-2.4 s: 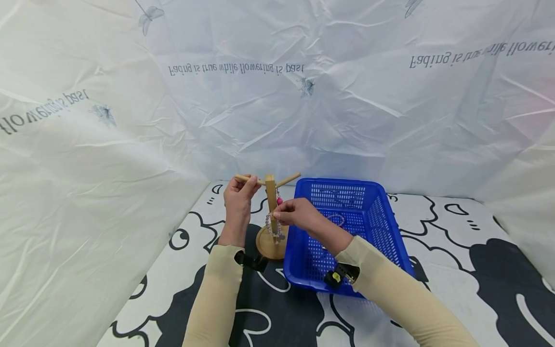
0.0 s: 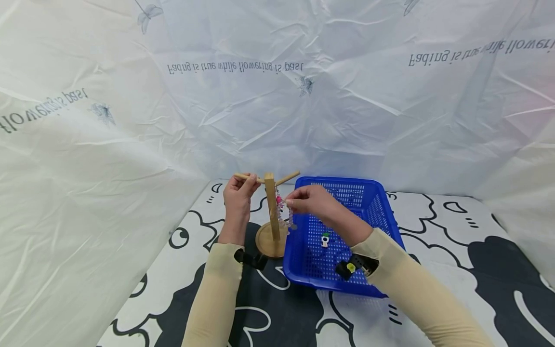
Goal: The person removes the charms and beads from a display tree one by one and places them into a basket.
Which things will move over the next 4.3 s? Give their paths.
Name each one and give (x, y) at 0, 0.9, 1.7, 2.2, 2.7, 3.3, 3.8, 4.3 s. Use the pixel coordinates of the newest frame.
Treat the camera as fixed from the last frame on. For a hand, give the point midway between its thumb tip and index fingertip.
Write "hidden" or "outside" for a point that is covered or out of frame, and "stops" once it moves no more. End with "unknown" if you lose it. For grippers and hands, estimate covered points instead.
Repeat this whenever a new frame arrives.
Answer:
pale purple bead bracelet with silver tag: (285, 213) (305, 218) (310, 230) (316, 238) (321, 241) (328, 240) (335, 237) (337, 236)
right hand: (288, 203) (308, 210) (314, 222) (317, 231) (324, 233) (332, 232) (340, 229) (344, 227)

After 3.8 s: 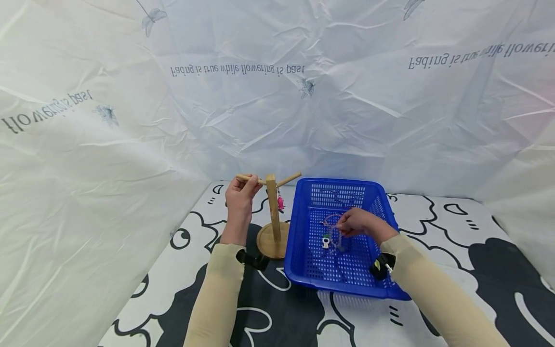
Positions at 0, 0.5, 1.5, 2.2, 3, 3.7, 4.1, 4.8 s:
right hand: (341, 230) (345, 228) (353, 228) (355, 228) (353, 228) (353, 229) (352, 229) (354, 224)

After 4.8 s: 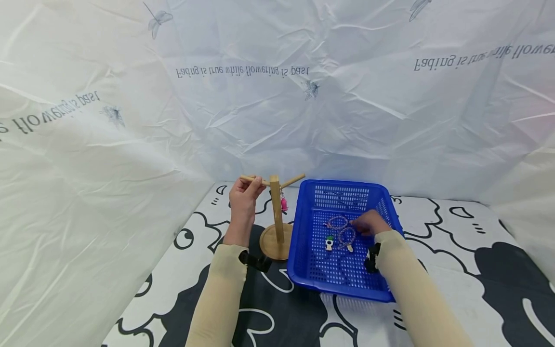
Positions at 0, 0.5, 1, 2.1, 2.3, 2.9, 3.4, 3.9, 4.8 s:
left hand: (260, 177) (260, 176) (260, 177) (260, 177) (260, 176) (260, 175) (264, 170) (267, 168) (269, 167)
right hand: (357, 226) (350, 211) (337, 194) (306, 175) (304, 173) (303, 178) (295, 190) (287, 195) (273, 198)

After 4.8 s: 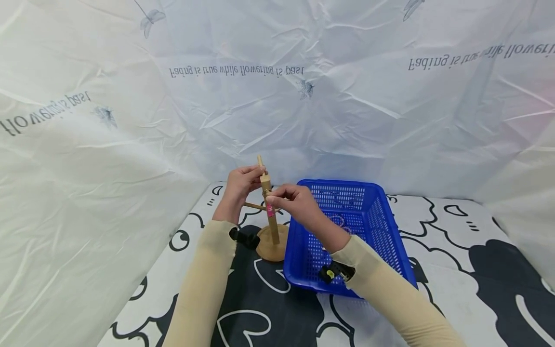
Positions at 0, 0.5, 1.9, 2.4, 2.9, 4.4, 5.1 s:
left hand: (265, 167) (267, 167) (251, 192) (252, 199) stops

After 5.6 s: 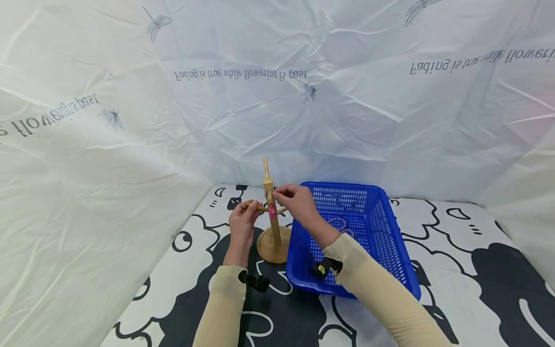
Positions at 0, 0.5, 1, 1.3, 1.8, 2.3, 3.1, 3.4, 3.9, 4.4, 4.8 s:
pink charm keychain: (271, 208) (272, 209) (271, 212) (271, 213) (271, 215) (270, 216) (271, 218) (271, 218) (274, 219) (292, 219) (303, 219)
right hand: (273, 194) (273, 196) (273, 197) (274, 198) (274, 200) (274, 202) (274, 203) (274, 203) (277, 204) (295, 203) (306, 204)

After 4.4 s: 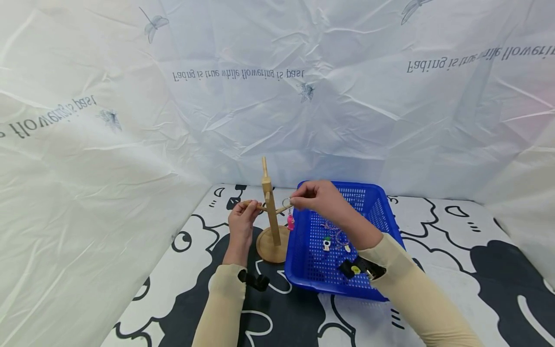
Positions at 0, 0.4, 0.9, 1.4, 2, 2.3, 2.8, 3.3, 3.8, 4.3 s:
pink charm keychain: (290, 218) (301, 218) (308, 222) (311, 236) (315, 252) (317, 255) (315, 261) (315, 257) stops
right hand: (293, 202) (304, 203) (312, 211) (315, 224) (322, 239) (323, 244) (320, 250) (317, 242) stops

